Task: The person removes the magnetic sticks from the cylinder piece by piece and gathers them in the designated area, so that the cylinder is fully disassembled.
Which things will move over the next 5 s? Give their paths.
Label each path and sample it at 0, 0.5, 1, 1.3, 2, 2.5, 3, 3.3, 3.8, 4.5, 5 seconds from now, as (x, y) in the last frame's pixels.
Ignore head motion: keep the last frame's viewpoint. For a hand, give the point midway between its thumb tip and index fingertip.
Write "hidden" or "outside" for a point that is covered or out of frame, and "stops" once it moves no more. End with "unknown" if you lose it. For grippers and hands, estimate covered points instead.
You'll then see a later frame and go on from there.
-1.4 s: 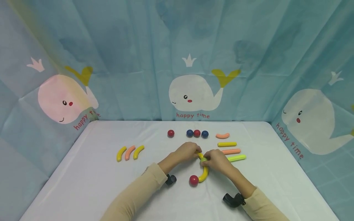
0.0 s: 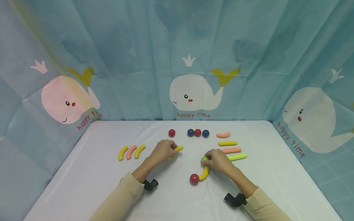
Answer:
yellow curved magnetic stick: (177, 149) (161, 146) (148, 148) (147, 149) (146, 151) stops
green magnetic ball: (204, 160) (204, 160) (204, 161) (204, 161) (204, 160) (204, 160) (204, 160) (204, 160) (206, 156) (202, 142) (191, 129)
left hand: (174, 152) (157, 149) (143, 151) (141, 153) (148, 149) (188, 169) (200, 179) stops
right hand: (200, 163) (200, 163) (200, 163) (200, 163) (200, 163) (200, 162) (200, 162) (200, 162) (202, 157) (198, 142) (186, 129)

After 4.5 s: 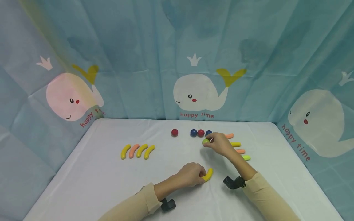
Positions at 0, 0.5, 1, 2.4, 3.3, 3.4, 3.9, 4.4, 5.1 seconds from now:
green magnetic ball: (206, 142) (194, 130) (186, 130) (183, 134) stops
red magnetic ball: (201, 174) (201, 174) (201, 174) (201, 174) (195, 177) (195, 177) (185, 162) (164, 135) (164, 130)
yellow curved magnetic stick: (209, 176) (209, 176) (209, 176) (209, 176) (205, 179) (205, 179) (204, 179) (201, 177) (191, 177)
left hand: (202, 181) (202, 181) (202, 182) (202, 182) (195, 180) (195, 181) (184, 164) (163, 137) (162, 130)
right hand: (201, 143) (190, 130) (181, 130) (193, 145) (201, 182) (201, 183) (201, 181) (198, 181) (187, 181)

